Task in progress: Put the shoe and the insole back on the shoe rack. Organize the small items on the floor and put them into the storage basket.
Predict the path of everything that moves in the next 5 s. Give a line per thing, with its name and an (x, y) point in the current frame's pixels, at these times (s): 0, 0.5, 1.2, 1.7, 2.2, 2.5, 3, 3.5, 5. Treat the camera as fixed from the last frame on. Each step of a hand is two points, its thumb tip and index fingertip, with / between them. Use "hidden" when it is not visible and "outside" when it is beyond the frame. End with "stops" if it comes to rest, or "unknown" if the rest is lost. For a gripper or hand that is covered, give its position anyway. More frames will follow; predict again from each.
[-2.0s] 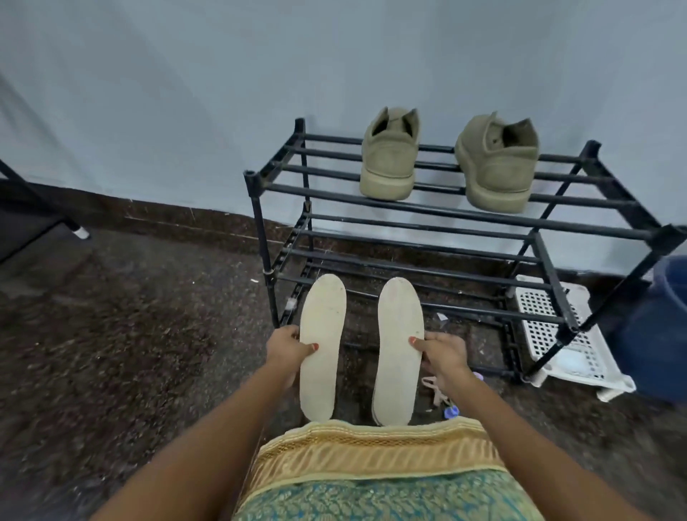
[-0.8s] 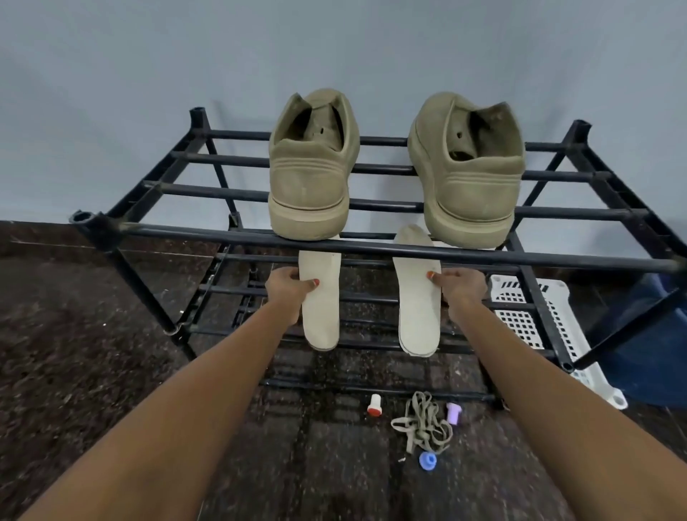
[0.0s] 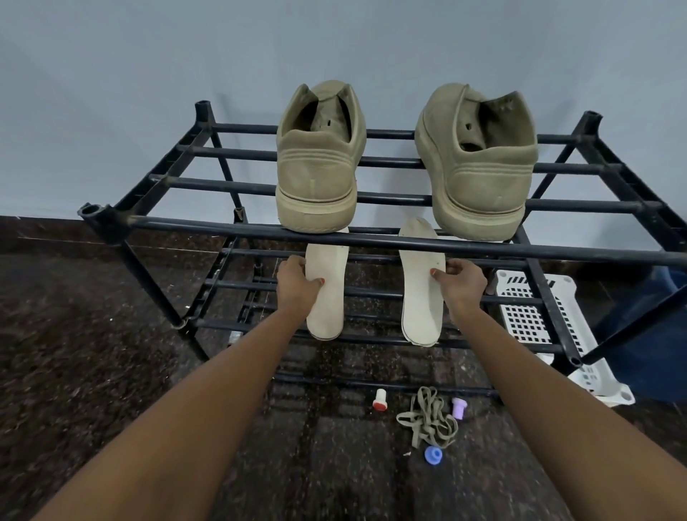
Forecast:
white plastic basket: (547, 325) (547, 325) (547, 325) (547, 325) (547, 330) (541, 328) (560, 355) (584, 419) (607, 503)
left hand: (321, 278)/(305, 265) (327, 294)/(314, 270) (427, 390)/(435, 380) (537, 408)/(544, 400) (571, 382)/(552, 354) (543, 371)/(516, 351) (548, 407)/(535, 376) (572, 486)/(550, 434) (531, 475)/(517, 437)
right hand: (433, 267)/(445, 264) (461, 290)/(468, 282) (523, 401)/(518, 395) (606, 417)/(599, 419) (611, 391)/(625, 394) (603, 385)/(620, 385) (641, 424)/(648, 420) (674, 510)/(680, 508) (602, 478)/(603, 463)

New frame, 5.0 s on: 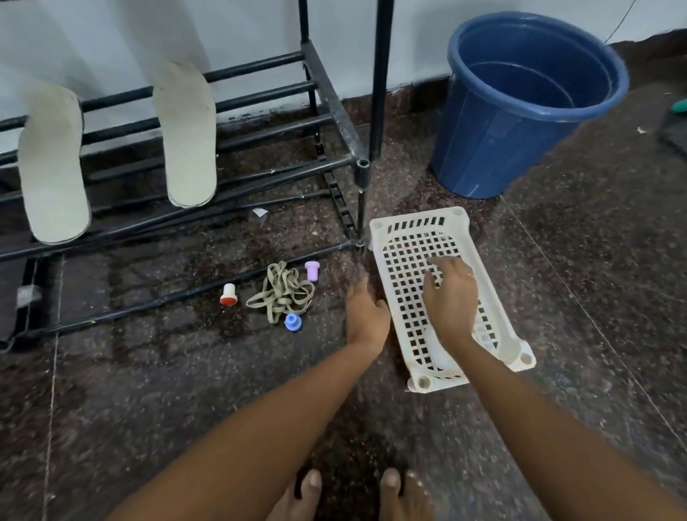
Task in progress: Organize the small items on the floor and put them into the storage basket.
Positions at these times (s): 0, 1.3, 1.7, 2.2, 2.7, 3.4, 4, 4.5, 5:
small purple bottle: (312, 271) (326, 265) (384, 270) (417, 306) stops
small blue bottle: (292, 321) (292, 321) (292, 321) (292, 321) (292, 321) (292, 321) (292, 318) (327, 292) (406, 270)
left hand: (376, 298)/(364, 272) (324, 261)/(326, 264) (372, 268)/(370, 264) (400, 298)/(412, 302) (403, 300)/(413, 305) (271, 308)/(288, 299) (281, 325)/(289, 314) (317, 298)/(323, 286) (386, 274)/(405, 269)
right hand: (432, 273)/(432, 260) (325, 263)/(328, 265) (382, 265)/(381, 262) (421, 304)/(421, 302) (418, 309)/(414, 310) (323, 315)/(316, 308) (298, 324)/(292, 317) (330, 299)/(328, 294) (408, 272)/(408, 265)

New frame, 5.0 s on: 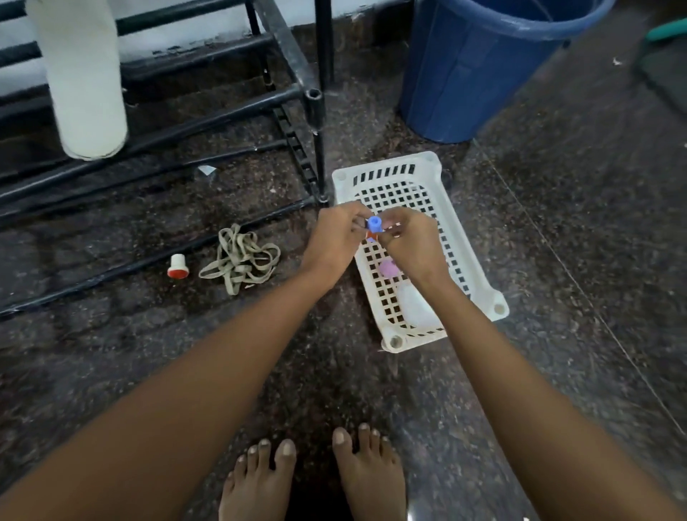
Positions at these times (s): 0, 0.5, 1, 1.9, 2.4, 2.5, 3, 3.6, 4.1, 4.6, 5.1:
small blue bottle: (374, 224) (419, 247) (420, 257) (416, 261) stops
small white and red bottle: (177, 266) (177, 266) (177, 266) (177, 266) (177, 266) (177, 266) (179, 265) (222, 242) (302, 232) (383, 223) (441, 236)
left hand: (352, 230)/(373, 223) (402, 243)/(411, 249) (406, 252)/(413, 255) (288, 246)/(297, 241) (159, 259)/(165, 252) (149, 260)/(152, 254) (170, 265)/(176, 268) (221, 249)/(214, 251) (297, 240)/(294, 234) (376, 229)/(375, 219) (423, 236)/(431, 235)
right hand: (376, 226)/(376, 220) (417, 251)/(414, 243) (415, 259)/(415, 252) (331, 237)/(326, 233) (198, 252)/(199, 248) (185, 257)/(190, 252) (188, 264)/(187, 272) (229, 243)/(230, 245) (305, 234)/(306, 229) (383, 219)/(388, 211) (440, 236)/(446, 227)

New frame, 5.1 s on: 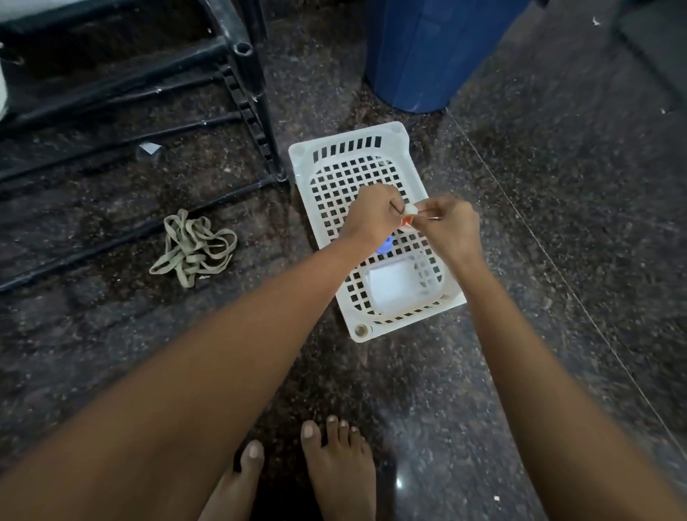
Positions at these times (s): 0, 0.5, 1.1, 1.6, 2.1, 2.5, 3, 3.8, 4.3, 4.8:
small white and red bottle: (409, 215) (417, 227) (409, 235) stops
beige shoelace: (193, 247) (193, 247) (193, 247) (193, 247) (193, 247) (191, 245) (201, 220) (203, 233) (195, 241) (196, 240)
left hand: (390, 216)/(399, 214) (398, 221)/(410, 222) (375, 210)/(393, 210) (260, 224)/(277, 220) (167, 248)/(195, 239) (164, 252)/(189, 243) (216, 245)/(216, 218) (203, 228)/(208, 214) (183, 249)/(181, 221) (183, 229)/(189, 218)
right hand: (407, 215)/(414, 205) (419, 235)/(421, 221) (414, 209)/(406, 197) (307, 205)/(299, 203) (208, 256)/(208, 249) (221, 253)/(222, 256) (199, 190)/(194, 192) (210, 235)/(201, 206) (207, 236)/(202, 224) (199, 234)/(199, 233)

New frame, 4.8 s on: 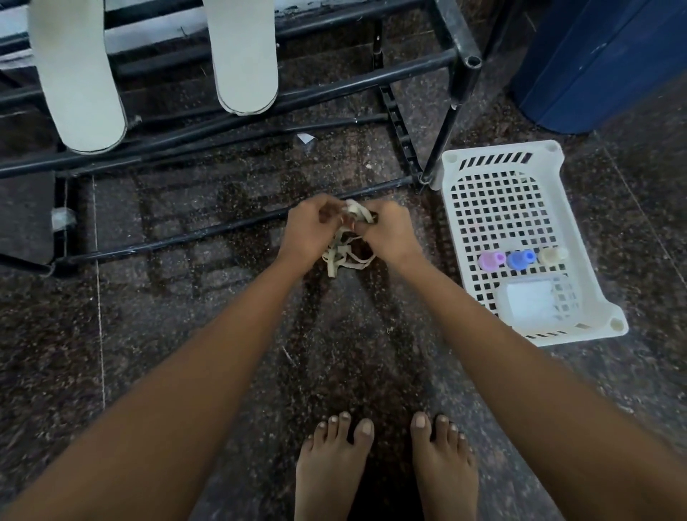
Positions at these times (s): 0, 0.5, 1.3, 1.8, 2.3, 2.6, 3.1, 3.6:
beige shoelace: (350, 227) (397, 177) (393, 272) (392, 276) (386, 273) stops
left hand: (338, 215)/(342, 206) (375, 218)/(377, 214) (366, 241)/(377, 239) (389, 259)/(394, 240) (383, 243)/(386, 239) (392, 246)/(397, 249) (404, 230)/(421, 234) (383, 195)/(407, 192)
right hand: (352, 222)/(349, 220) (401, 155)/(394, 158) (399, 258)/(387, 252) (400, 249)/(391, 253) (387, 248)/(385, 230) (393, 231)/(384, 230) (402, 216)/(390, 217) (386, 236)/(373, 246)

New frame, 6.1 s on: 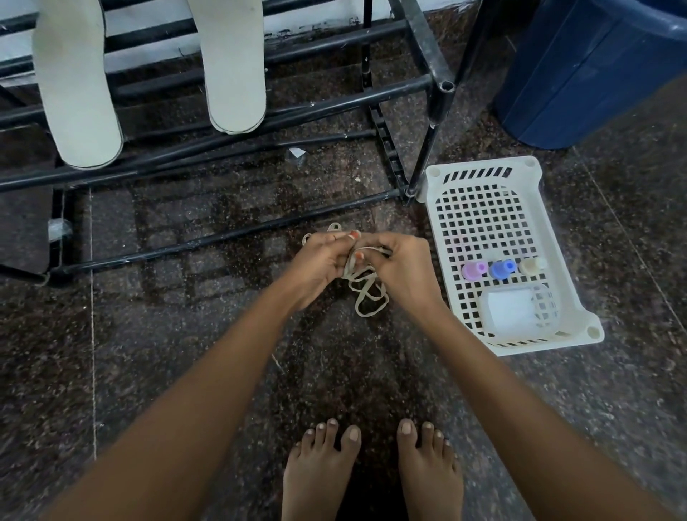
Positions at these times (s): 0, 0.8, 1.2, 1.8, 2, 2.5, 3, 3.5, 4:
beige shoelace: (365, 277) (366, 276) (357, 266) (355, 267) (362, 275) (374, 278) (367, 267) (357, 257) (363, 274)
right hand: (360, 249)/(351, 247) (384, 254)/(366, 237) (361, 257)/(354, 269) (349, 273)/(346, 272) (360, 265)/(351, 264) (384, 238)/(377, 235) (375, 253)/(365, 254) (356, 265)/(357, 278) (360, 265)/(353, 262)

